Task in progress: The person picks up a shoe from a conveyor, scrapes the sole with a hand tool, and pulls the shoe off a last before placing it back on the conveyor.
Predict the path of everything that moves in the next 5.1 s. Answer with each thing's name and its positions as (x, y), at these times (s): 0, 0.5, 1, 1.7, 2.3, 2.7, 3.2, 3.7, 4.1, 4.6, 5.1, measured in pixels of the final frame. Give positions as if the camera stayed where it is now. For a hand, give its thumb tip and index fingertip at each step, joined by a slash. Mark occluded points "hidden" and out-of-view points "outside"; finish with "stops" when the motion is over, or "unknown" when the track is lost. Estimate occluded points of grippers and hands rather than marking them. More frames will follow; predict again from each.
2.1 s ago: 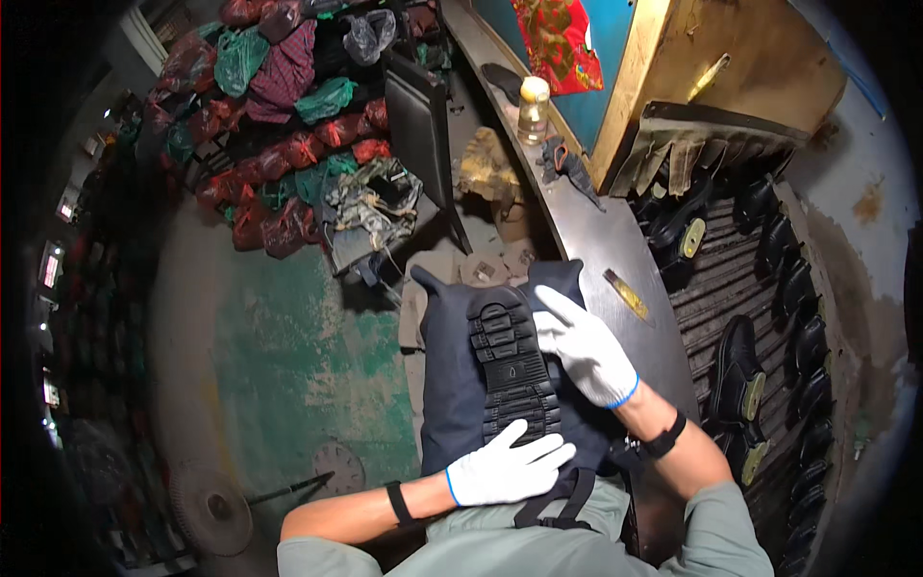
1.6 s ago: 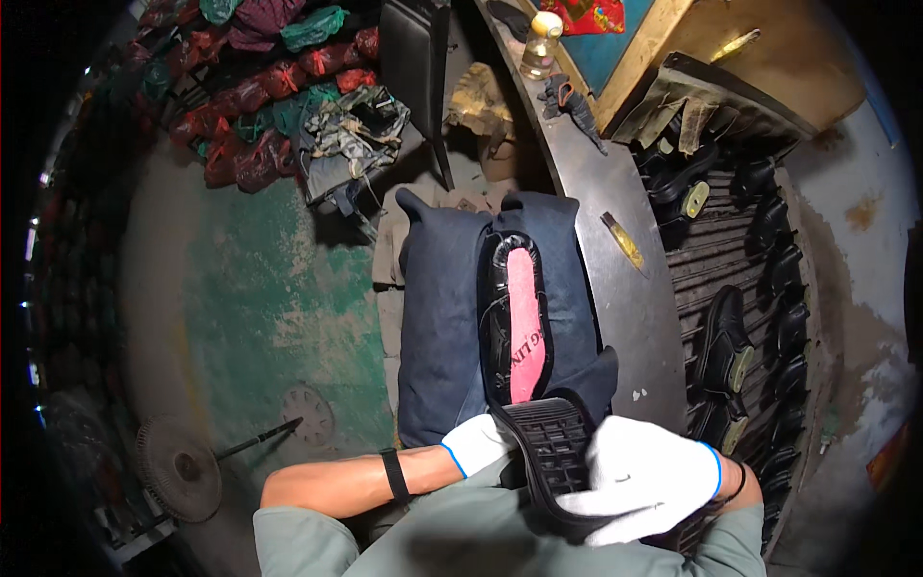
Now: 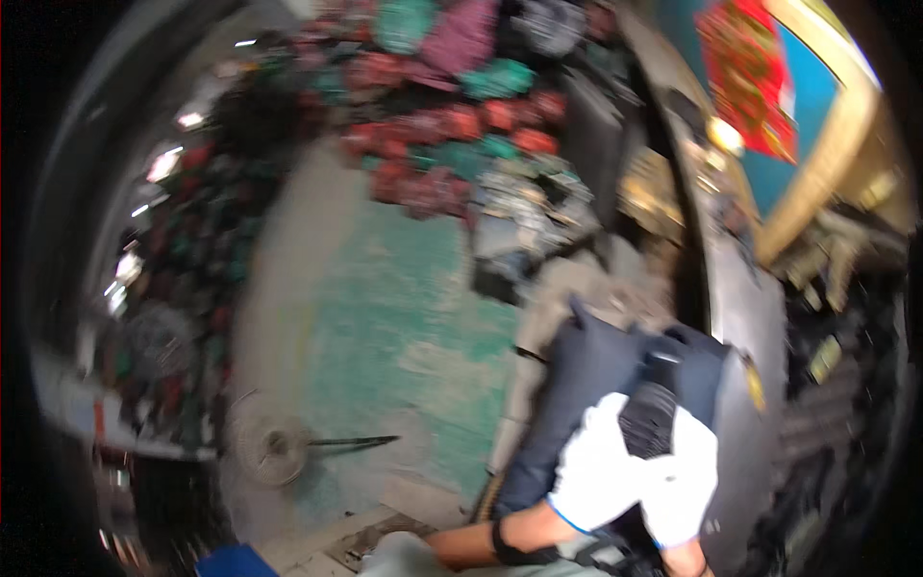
black leather shoe on a last: (656, 382) hidden hidden (593, 498) (572, 496) (590, 535) (598, 534) (560, 513) (606, 526) (723, 544) (793, 537)
black rubber sole: (649, 418) hidden hidden (628, 487) (609, 479) (638, 485) (646, 487) (590, 476) (636, 500) (688, 523) (777, 518)
left hand: (672, 461)/(622, 404) (645, 530)/(660, 491) (662, 428)/(652, 397) (568, 476)/(596, 454) (548, 469)/(576, 458) (570, 514)/(599, 461) (583, 517)/(603, 465) (579, 419)/(586, 418) (590, 401)/(616, 416) (688, 428)/(702, 428) (685, 470)/(689, 468)
right hand: (651, 451)/(673, 417) (685, 437)/(655, 434) (595, 455)/(559, 430) (608, 562)/(657, 500) (634, 506)/(659, 458) (624, 510)/(648, 459) (660, 470)/(667, 427) (515, 564)/(589, 496) outside/(624, 497) outside/(708, 553) (792, 436)/(803, 418)

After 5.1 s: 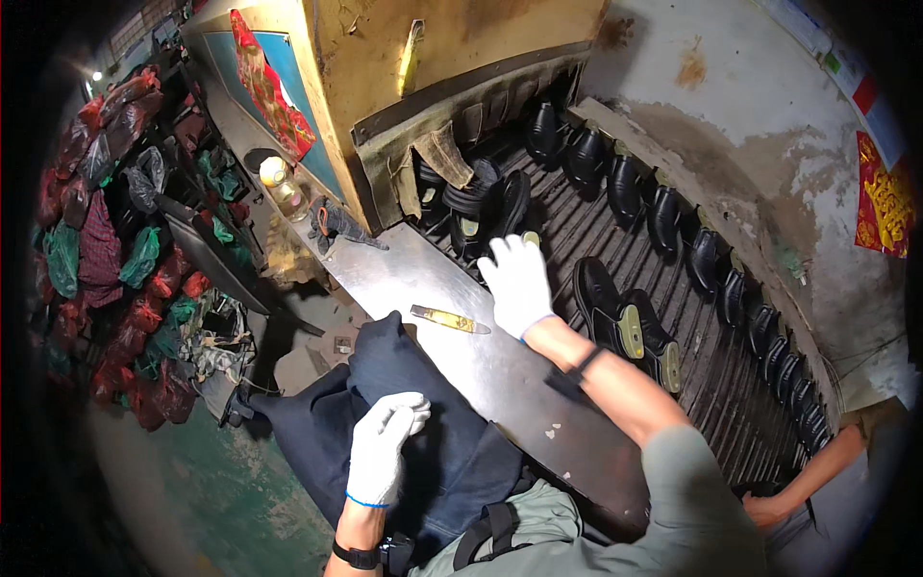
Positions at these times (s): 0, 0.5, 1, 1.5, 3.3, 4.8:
black leather shoe on a last: (519, 238) (519, 238) (554, 262) (469, 344) (346, 437) (348, 421)
black rubber sole: (511, 216) (420, 406) (364, 471) (322, 455) (350, 429) (374, 450)
left hand: (405, 408)/(418, 401) (388, 387)/(425, 365) (337, 440)/(329, 407) (276, 426)/(290, 378) (436, 540)/(456, 511) (370, 461)/(336, 442)
right hand: (504, 282)/(499, 263) (483, 472)/(480, 437) (554, 269)/(551, 261) (529, 379)/(466, 350) (380, 431)/(346, 365) (403, 448)/(395, 405)

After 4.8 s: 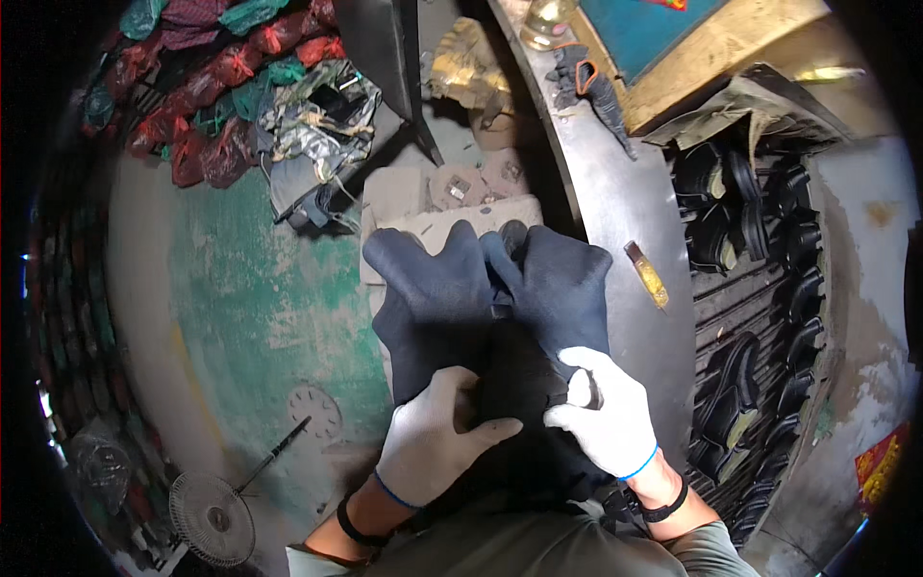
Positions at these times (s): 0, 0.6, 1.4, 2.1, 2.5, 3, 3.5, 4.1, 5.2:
black leather shoe on a last: (516, 368) (591, 451) (465, 424) (480, 423) (524, 438) (606, 426) (748, 337) (744, 412) (744, 412)
black rubber sole: (522, 411) (526, 464) (497, 393) (515, 388) (526, 358) (544, 419) (650, 406) (718, 390) (718, 390)
left hand: (516, 429)/(472, 374) (559, 521)/(564, 515) (457, 392)/(504, 365) (424, 378)/(484, 362) (504, 448)/(482, 380) (587, 379)/(573, 321) (579, 452)/(600, 431) (535, 512)/(545, 468) (309, 372)/(280, 341)
right hand: (549, 419)/(565, 363) (647, 439)/(604, 402) (574, 408)/(549, 363) (518, 418)/(523, 358) (548, 418)/(559, 347) (611, 487)/(624, 395) (733, 331)/(758, 310) (664, 301)/(691, 277) (629, 352)/(651, 307)

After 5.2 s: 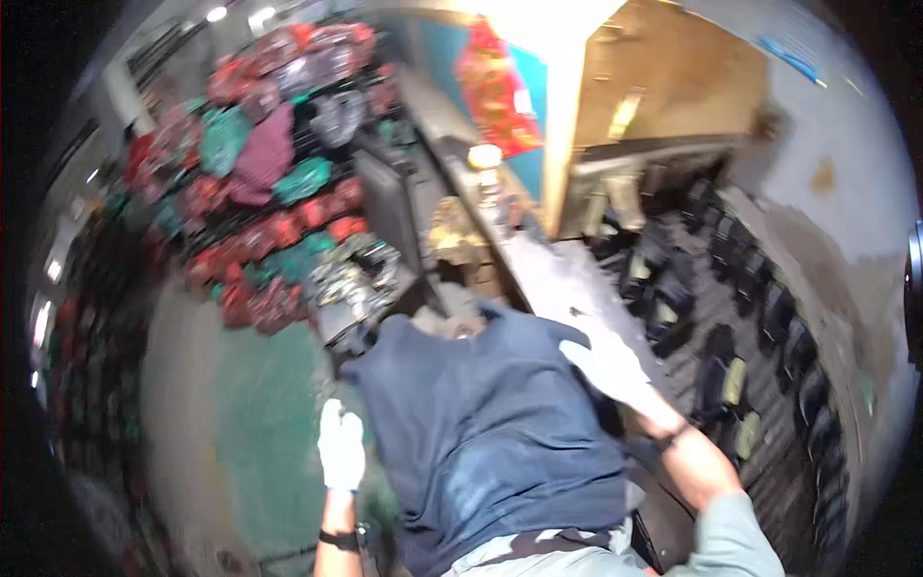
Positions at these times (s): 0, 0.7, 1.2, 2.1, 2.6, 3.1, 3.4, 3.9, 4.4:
black leather shoe on a last: (668, 314) (668, 314) (668, 314) (634, 345) (509, 413) (505, 401) (495, 394) (503, 367) (504, 398)
black rubber sole: (678, 278) (680, 278) (516, 374) (534, 359) (445, 330) (461, 324) (453, 314) (483, 344) (500, 432)
left hand: (353, 418)/(332, 402) (514, 464)/(506, 423) (481, 380)/(463, 352) (481, 331)/(500, 314) (427, 330)/(476, 302) (443, 345)/(489, 305) (428, 344)/(486, 304) (519, 475)/(544, 450) (530, 494)/(553, 472)
right hand: (569, 350)/(577, 322) (671, 294)/(675, 292) (632, 350)/(662, 333) (659, 388)/(630, 351) (526, 498)/(552, 403) (523, 491)/(549, 398) (514, 482)/(539, 390) (523, 383)/(497, 347) (556, 456)/(531, 432)

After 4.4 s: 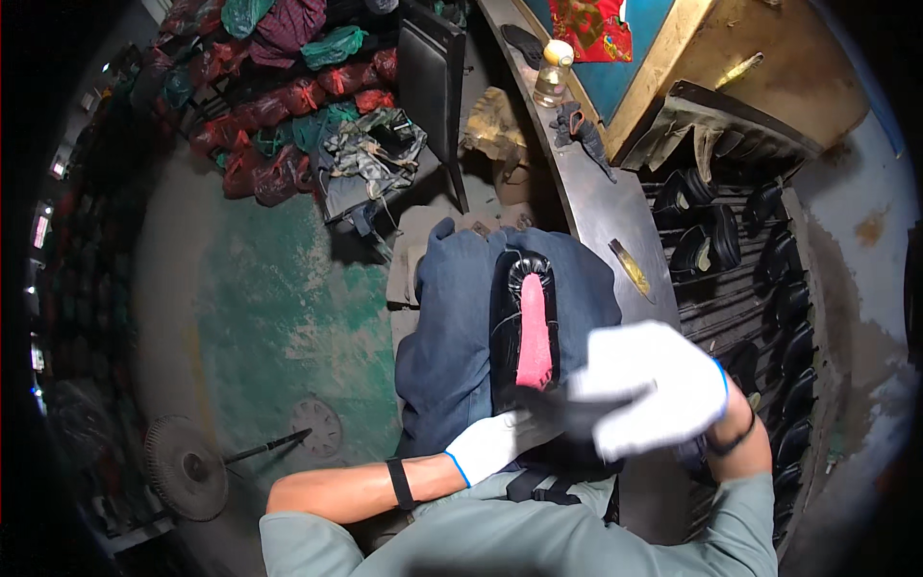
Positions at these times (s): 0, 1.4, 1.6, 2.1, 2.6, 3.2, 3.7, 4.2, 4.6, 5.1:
black leather shoe on a last: (528, 325) (533, 286) (528, 277) (549, 388) (523, 368) (495, 376) (679, 391) (738, 376) stops
black rubber sole: (565, 408) (539, 315) (508, 327) (508, 381) (537, 332) (516, 342) (651, 388) (692, 378) (717, 371) (717, 371)
black leather shoe on a last: (694, 254) (694, 254) (694, 254) (694, 254) (694, 254) (694, 254) (694, 254) (694, 254) (694, 254) (730, 317)
black rubber sole: (724, 237) (724, 237) (724, 237) (724, 237) (724, 237) (724, 237) (724, 237) (765, 268) (573, 354) (527, 351)
left hand: (523, 439)/(554, 422) (534, 343)/(501, 299) (562, 357)/(476, 280) (484, 330)/(473, 284) (493, 324)/(467, 275) (432, 309)/(438, 299) (629, 328)/(638, 307) (643, 362)/(649, 346) (571, 339)/(561, 295) (520, 286)/(534, 258)
right hand: (597, 435)/(573, 395) (549, 352)/(564, 295) (549, 381)/(562, 309) (588, 388)/(547, 369) (584, 379)/(589, 310) (511, 469)/(532, 366) (680, 430)/(689, 385) (742, 301)/(748, 291) (669, 310)/(708, 301) (739, 348)/(712, 316)

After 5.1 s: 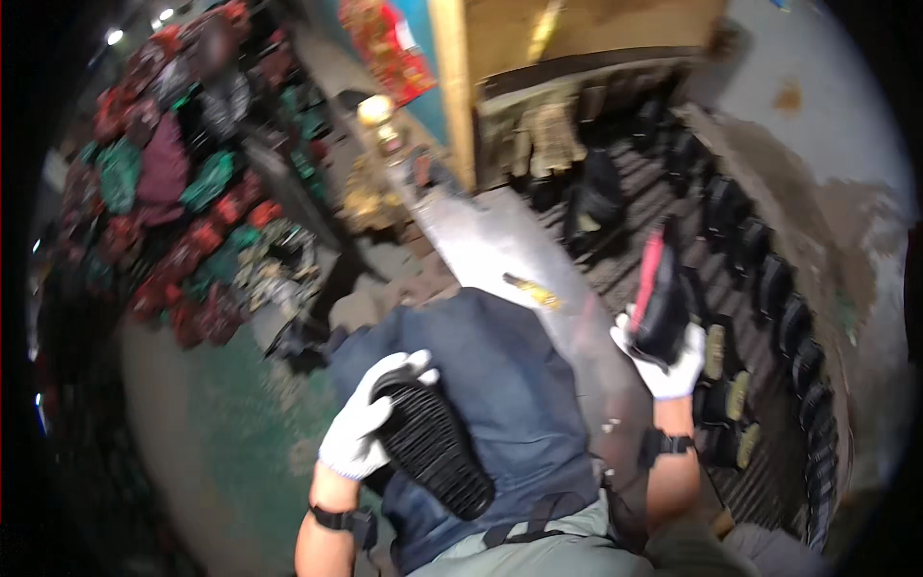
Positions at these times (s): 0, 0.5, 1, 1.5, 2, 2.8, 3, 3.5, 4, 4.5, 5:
black leather shoe on a last: (659, 300) (512, 377) (435, 440) (429, 421) (465, 431) (464, 410) (429, 405) (426, 380) (420, 368) (489, 405) (436, 412)
black rubber sole: (434, 444) (391, 366) (387, 368) (387, 357) (433, 406) (453, 490) (448, 459) (425, 402) (431, 395) (446, 408) (463, 381)
left hand: (391, 402)/(409, 355) (328, 349)/(374, 289) (355, 375)/(395, 321) (354, 409)/(396, 313) (428, 471)/(423, 362) (505, 497)/(520, 472) (473, 490)/(453, 457) (444, 439)/(409, 399) (477, 406)/(402, 375) (452, 492)/(441, 450) (395, 410)/(424, 391)
right hand: (687, 319)/(647, 296) (535, 497)/(557, 367) (497, 515)/(503, 422) (489, 501)/(498, 402) (470, 442)/(450, 367) (519, 523)/(481, 504) (495, 484)/(449, 458) (471, 433)/(462, 391) (472, 426)/(457, 381) (547, 407)/(502, 406) (475, 461)/(478, 385)

